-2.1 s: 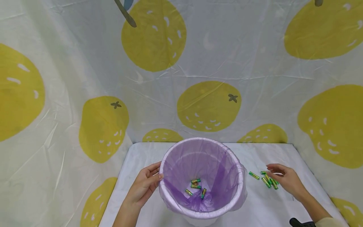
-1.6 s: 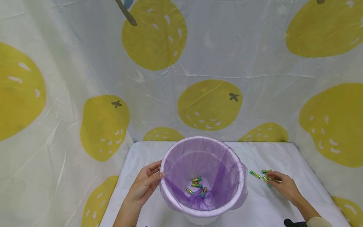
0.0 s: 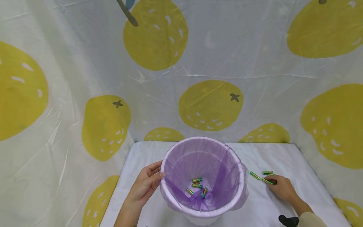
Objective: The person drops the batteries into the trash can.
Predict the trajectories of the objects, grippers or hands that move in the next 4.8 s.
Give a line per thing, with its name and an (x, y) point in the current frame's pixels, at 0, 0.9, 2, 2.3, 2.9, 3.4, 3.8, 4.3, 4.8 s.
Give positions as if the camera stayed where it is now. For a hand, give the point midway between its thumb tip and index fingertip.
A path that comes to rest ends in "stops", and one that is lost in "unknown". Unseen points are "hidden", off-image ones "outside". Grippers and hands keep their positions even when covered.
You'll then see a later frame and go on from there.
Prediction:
green and gold battery: (267, 182) (270, 174) (259, 150) (252, 144) (228, 150) (220, 155) (205, 200) stops
right hand: (271, 183) (274, 176) (262, 152) (255, 146) (232, 153) (223, 159) (222, 155) (230, 155) (241, 153)

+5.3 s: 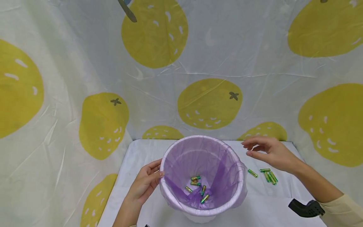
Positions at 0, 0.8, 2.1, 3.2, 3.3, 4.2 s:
right hand: (250, 150) (258, 152) (260, 165) (257, 173) (257, 173) (262, 172)

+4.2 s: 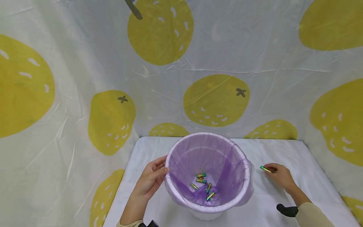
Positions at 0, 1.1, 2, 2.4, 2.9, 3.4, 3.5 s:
green and gold battery: (266, 170) (266, 161) (266, 149) (259, 143) (245, 142) (226, 148) (222, 150)
right hand: (269, 171) (270, 163) (270, 151) (263, 146) (249, 145) (229, 151) (225, 153)

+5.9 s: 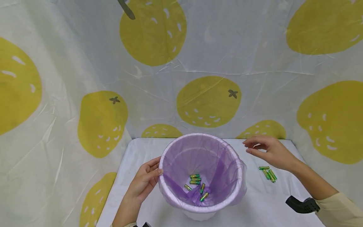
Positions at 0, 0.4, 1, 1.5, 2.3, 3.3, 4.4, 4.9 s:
green and gold battery: (271, 177) (271, 177) (271, 177) (271, 177) (271, 176) (272, 177) (275, 168) (275, 160)
right hand: (251, 149) (256, 152) (267, 159) (271, 166) (277, 177) (279, 179) (283, 169) (282, 161)

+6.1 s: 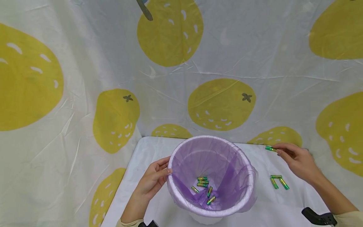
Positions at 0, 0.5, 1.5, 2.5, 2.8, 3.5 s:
green and gold battery: (272, 149) (262, 147) (233, 145) (203, 186) stops
right hand: (280, 151) (270, 148) (240, 147) (246, 151) (256, 151) (276, 154)

